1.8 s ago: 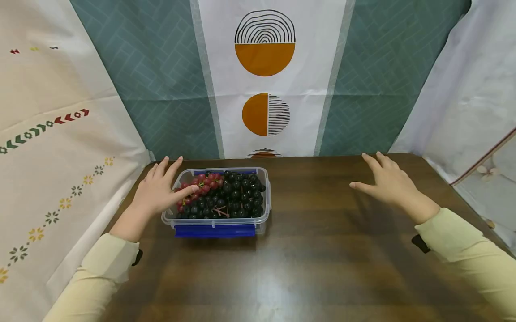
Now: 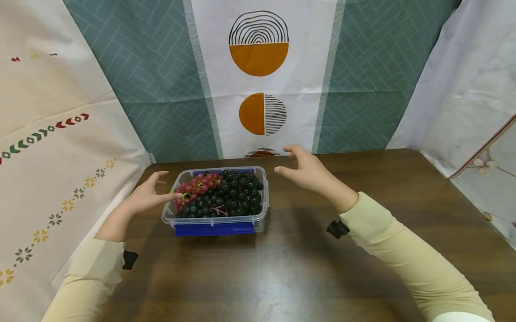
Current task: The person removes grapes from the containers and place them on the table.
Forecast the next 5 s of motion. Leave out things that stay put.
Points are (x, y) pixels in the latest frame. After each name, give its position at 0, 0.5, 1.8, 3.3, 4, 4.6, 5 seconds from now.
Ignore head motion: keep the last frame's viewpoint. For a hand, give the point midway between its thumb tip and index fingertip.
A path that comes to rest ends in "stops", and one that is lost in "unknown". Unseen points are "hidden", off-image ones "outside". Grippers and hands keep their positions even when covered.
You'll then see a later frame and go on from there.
left hand: (171, 183) (172, 190) (167, 197) stops
right hand: (278, 158) (262, 162) (238, 179) (234, 185) (235, 182) (237, 178) (239, 177)

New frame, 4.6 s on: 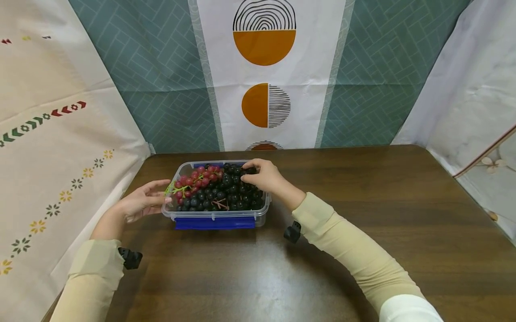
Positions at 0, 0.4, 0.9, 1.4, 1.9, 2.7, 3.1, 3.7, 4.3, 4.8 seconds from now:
right hand: (239, 172) (242, 172) (244, 170) (246, 169) (245, 169) (243, 167) (243, 162) (241, 159) (242, 159) (246, 161)

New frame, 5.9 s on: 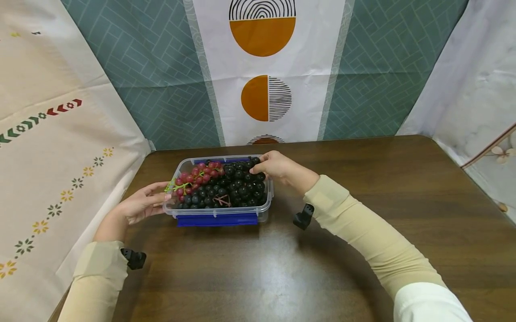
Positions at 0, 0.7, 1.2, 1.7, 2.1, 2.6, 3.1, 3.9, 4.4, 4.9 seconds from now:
large bunch of round black grapes: (245, 182) (248, 182) (248, 180) (248, 179) (248, 179) (248, 175) (247, 173) (250, 165) (257, 158) (273, 151)
right hand: (253, 164) (258, 166) (260, 163) (258, 162) (258, 160) (258, 154) (258, 151) (261, 140) (269, 129) (284, 124)

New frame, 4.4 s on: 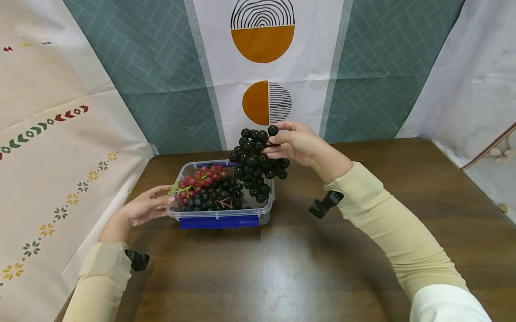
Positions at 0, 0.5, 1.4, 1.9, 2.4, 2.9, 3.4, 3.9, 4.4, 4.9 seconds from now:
large bunch of round black grapes: (258, 160) (273, 154) (313, 153) (316, 163) (310, 170) stops
right hand: (269, 132) (284, 127) (325, 129) (326, 140) (321, 149) (314, 150) (317, 151) (314, 154) stops

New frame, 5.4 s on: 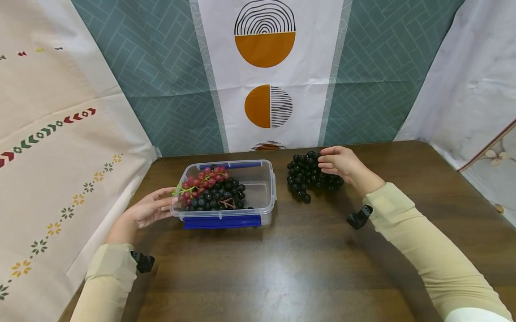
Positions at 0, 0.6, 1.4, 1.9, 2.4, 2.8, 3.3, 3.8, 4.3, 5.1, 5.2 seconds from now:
right hand: (320, 154) (306, 150) (275, 149) (250, 151) (226, 156) (213, 163) (205, 171) (203, 178) (204, 179) (211, 179) (212, 179)

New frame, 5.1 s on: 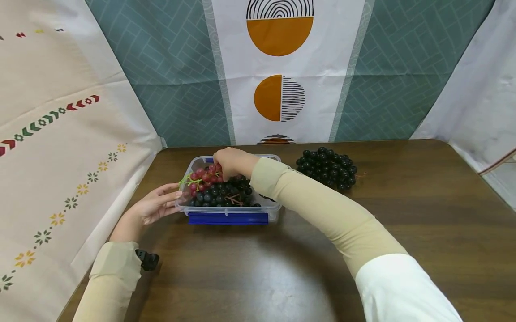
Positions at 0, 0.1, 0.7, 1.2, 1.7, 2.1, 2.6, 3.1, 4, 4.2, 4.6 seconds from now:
bunch of red grapes: (207, 176) (207, 176) (214, 176) (218, 175) (224, 177) (233, 179) (234, 181) (235, 182) (237, 179) (238, 178) (241, 175)
right hand: (218, 175) (218, 175) (219, 175) (221, 177) (226, 176) (229, 180) (232, 180) (232, 178) (236, 174) (238, 172) (242, 167)

